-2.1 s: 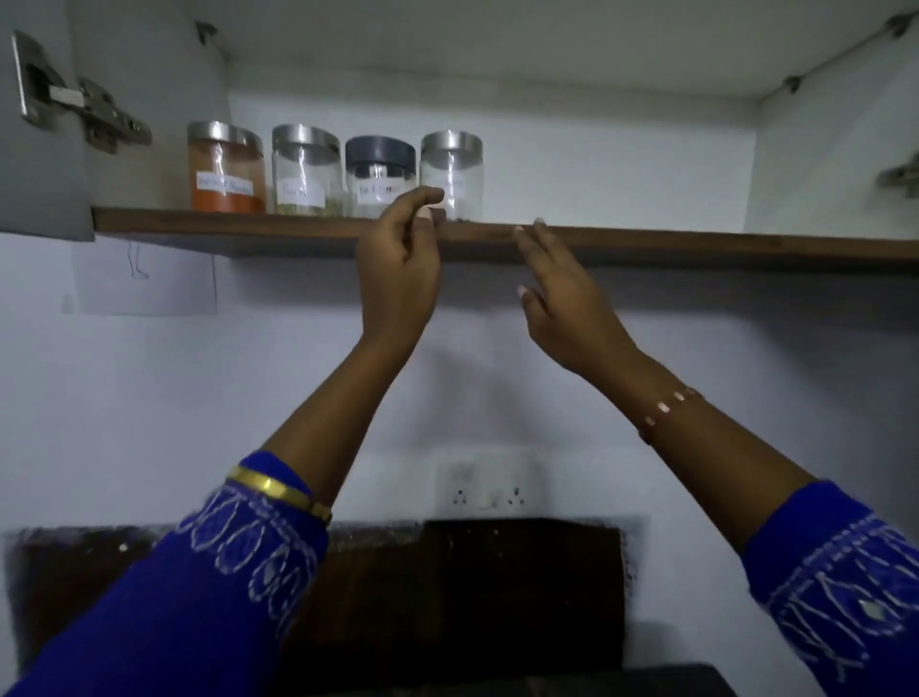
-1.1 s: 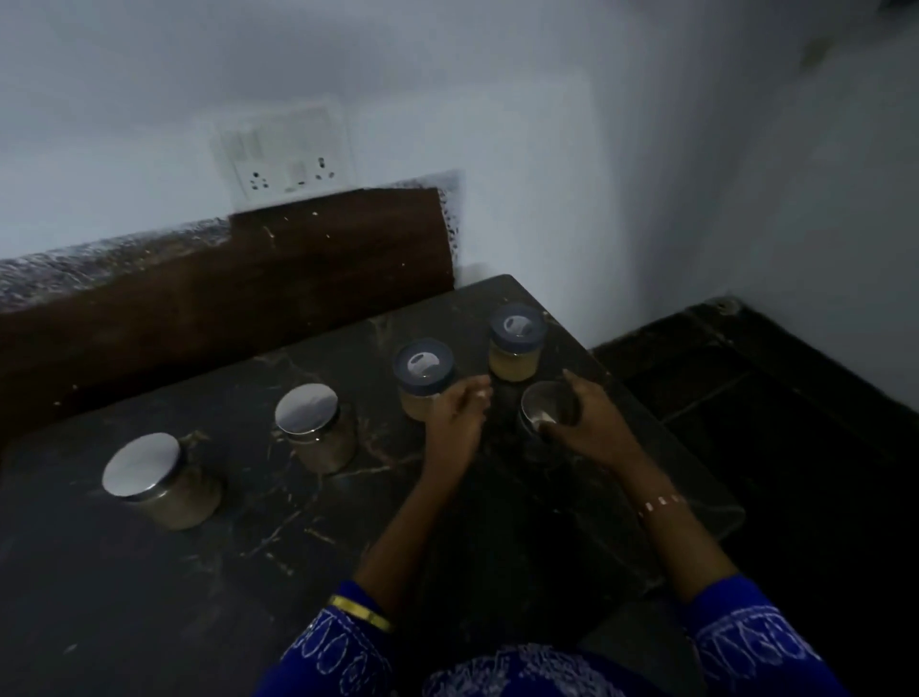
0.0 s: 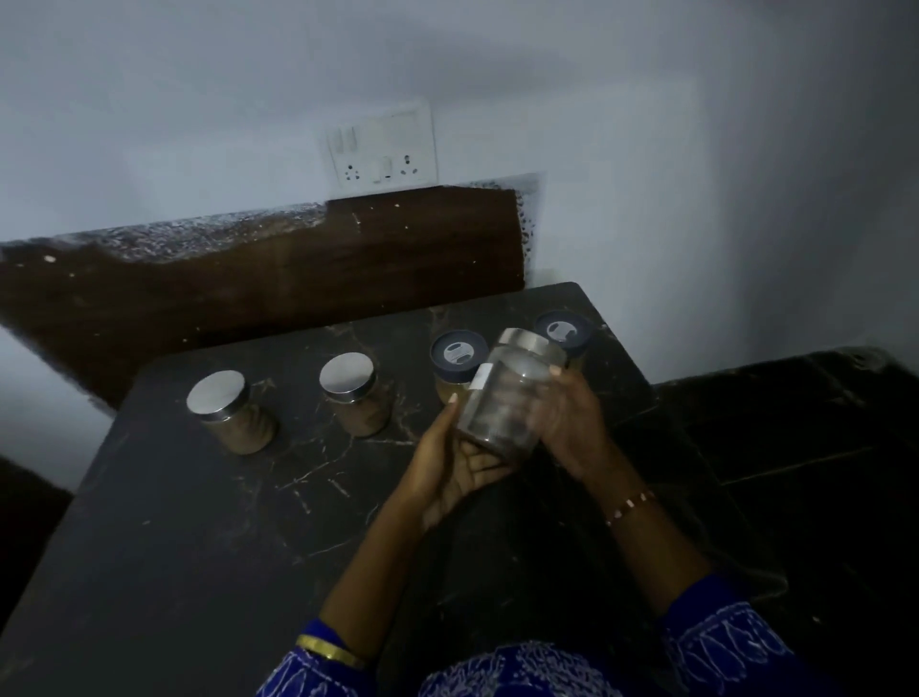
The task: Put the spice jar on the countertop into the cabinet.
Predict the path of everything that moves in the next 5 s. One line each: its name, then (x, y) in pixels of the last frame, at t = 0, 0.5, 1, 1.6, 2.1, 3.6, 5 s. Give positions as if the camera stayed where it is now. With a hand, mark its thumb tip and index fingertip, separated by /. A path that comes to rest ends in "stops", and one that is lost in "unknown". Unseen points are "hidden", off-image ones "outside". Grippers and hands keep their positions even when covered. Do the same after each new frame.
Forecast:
black pepper jar with silver lid: (510, 392) (441, 384) (419, 357) outside outside outside hidden
left hand: (461, 397)/(497, 406) (421, 411)/(421, 391) (402, 382)/(405, 359) outside outside outside (525, 332)/(524, 308)
right hand: (540, 362)/(517, 378) (466, 377)/(457, 361) (452, 360)/(450, 344) outside outside outside (561, 342)/(577, 317)

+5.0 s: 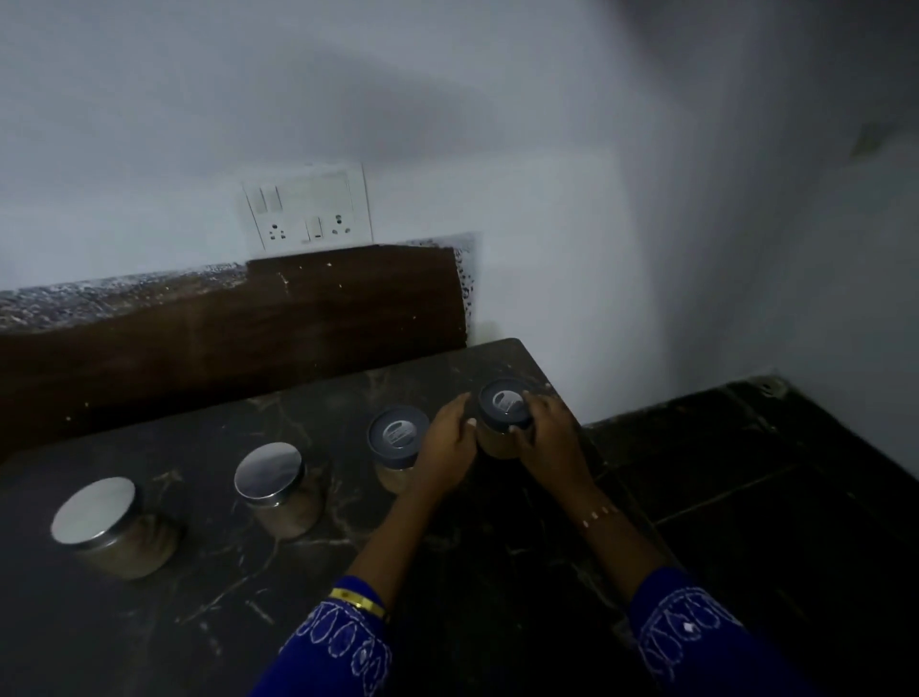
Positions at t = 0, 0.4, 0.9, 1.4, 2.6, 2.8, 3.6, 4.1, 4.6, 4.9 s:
coriander powder jar with grey lid: (501, 418) (504, 415) (521, 434) (511, 432) (384, 130) outside outside outside outside outside
left hand: (472, 417)/(470, 389) (484, 434)/(480, 406) (494, 442)/(495, 424) (471, 423)/(506, 420) (345, 149)/(323, 103) outside outside outside outside outside
right hand: (510, 424)/(525, 394) (503, 433)/(514, 394) (527, 427)/(539, 424) (550, 389)/(542, 386) (385, 146)/(416, 79) outside outside outside outside outside

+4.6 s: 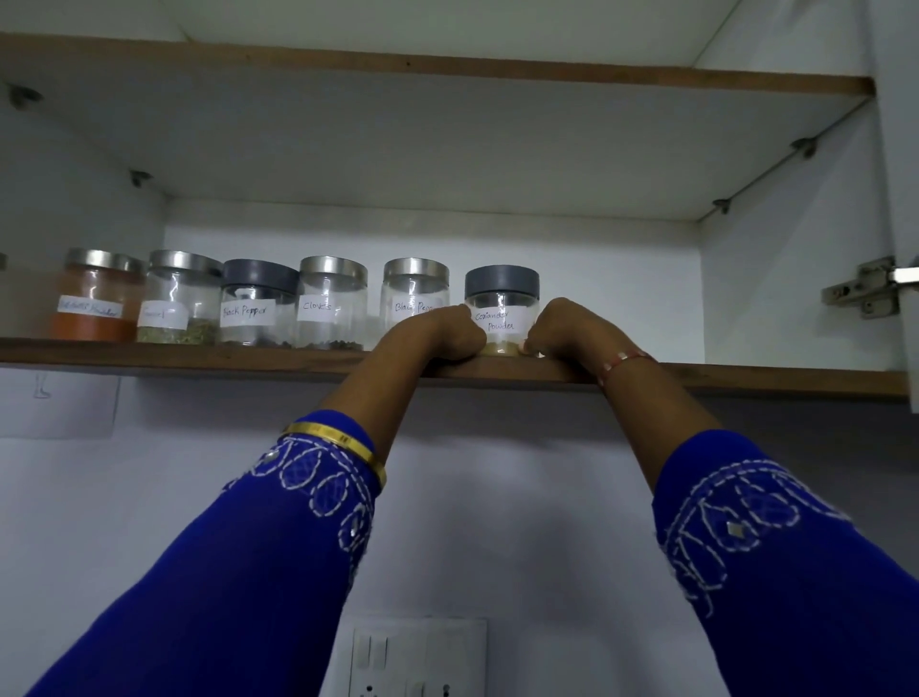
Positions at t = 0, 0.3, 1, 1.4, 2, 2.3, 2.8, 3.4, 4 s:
left hand: (468, 334)/(462, 317) (478, 322)/(472, 336) outside outside outside outside unknown
right hand: (529, 345)/(531, 353) (558, 324)/(552, 323) outside outside outside unknown

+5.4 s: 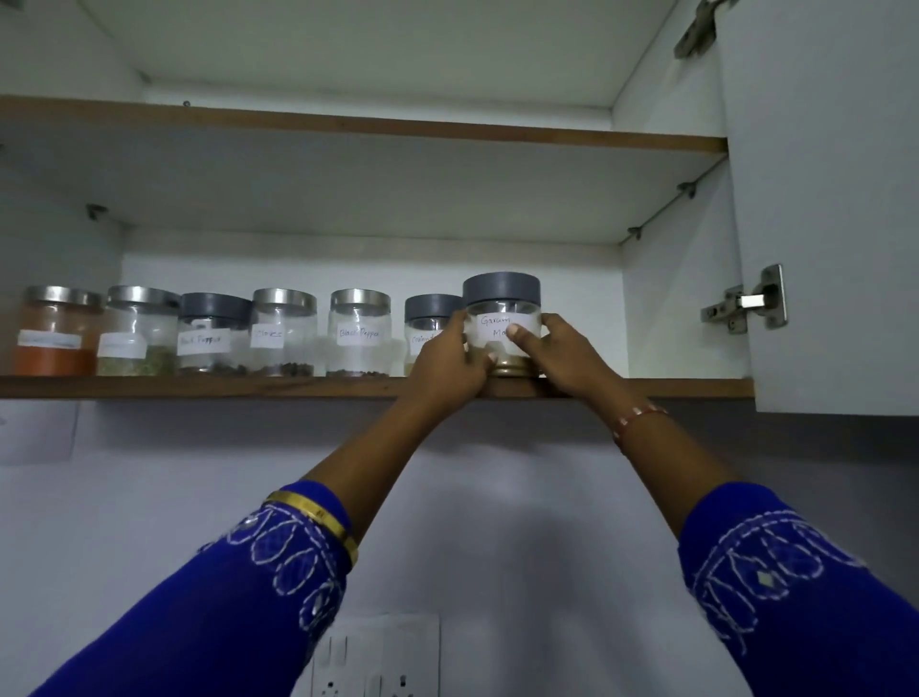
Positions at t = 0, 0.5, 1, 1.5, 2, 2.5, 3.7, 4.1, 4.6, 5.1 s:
cinnamon jar with silver lid: outside outside outside outside outside outside outside outside outside (454, 595)
left hand: (495, 351)/(480, 311) (468, 354)/(467, 349) (463, 352)/(463, 352) (452, 379)/(453, 368) (362, 576)/(368, 519) outside outside outside outside (397, 643)/(394, 582)
right hand: (508, 323)/(524, 319) (511, 356)/(532, 339) (527, 351)/(529, 340) (529, 369)/(546, 356) (446, 577)/(467, 499) outside outside outside outside (453, 627)/(479, 559)

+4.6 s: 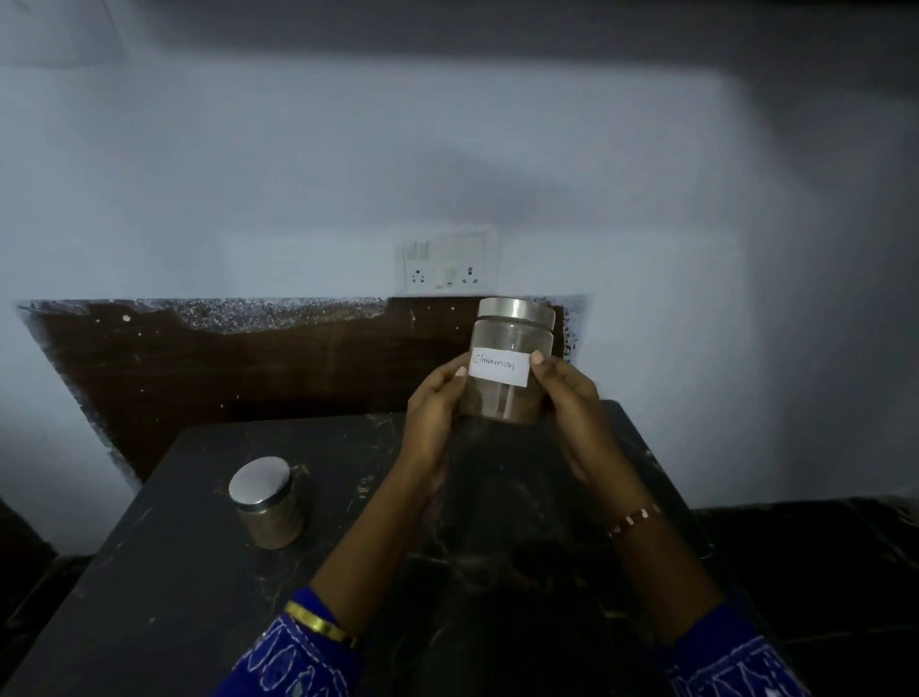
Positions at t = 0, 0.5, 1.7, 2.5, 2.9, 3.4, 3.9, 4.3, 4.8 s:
cinnamon jar with silver lid: (507, 359) (608, 99) outside outside outside stops
cinnamon jar with silver lid: (267, 503) (267, 503) (267, 503) (267, 503) (267, 503) (267, 503) (267, 503) (256, 490) (313, 498)
left hand: (462, 371)/(477, 355) (574, 119)/(558, 90) outside outside outside (487, 207)/(482, 169) (282, 405)/(281, 376) (237, 467)/(232, 452) (283, 497)/(297, 482)
right hand: (530, 358)/(518, 355) (622, 103)/(629, 75) outside outside outside (547, 205)/(556, 172) (346, 420)/(358, 392) (272, 502)/(278, 450) (305, 510)/(335, 449)

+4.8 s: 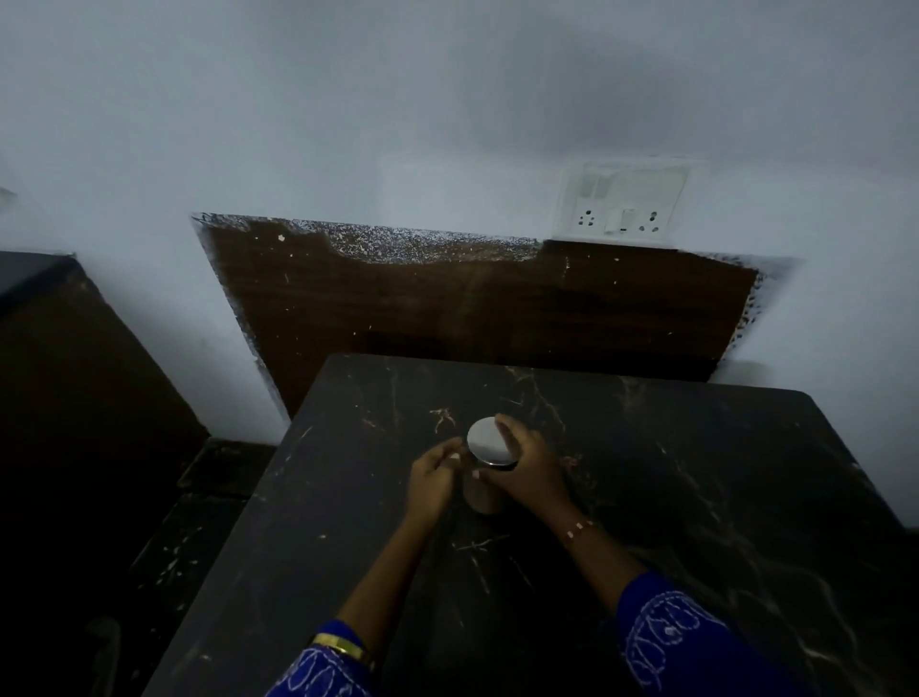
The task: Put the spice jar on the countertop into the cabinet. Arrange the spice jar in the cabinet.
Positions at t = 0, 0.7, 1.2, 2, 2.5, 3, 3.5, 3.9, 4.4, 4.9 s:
cinnamon jar with silver lid: (488, 464) (759, 327) outside hidden outside outside outside outside outside hidden
left hand: (456, 457)/(465, 441) (731, 352)/(706, 325) outside unknown
right hand: (474, 472)/(500, 411) (808, 297)/(760, 293) outside unknown

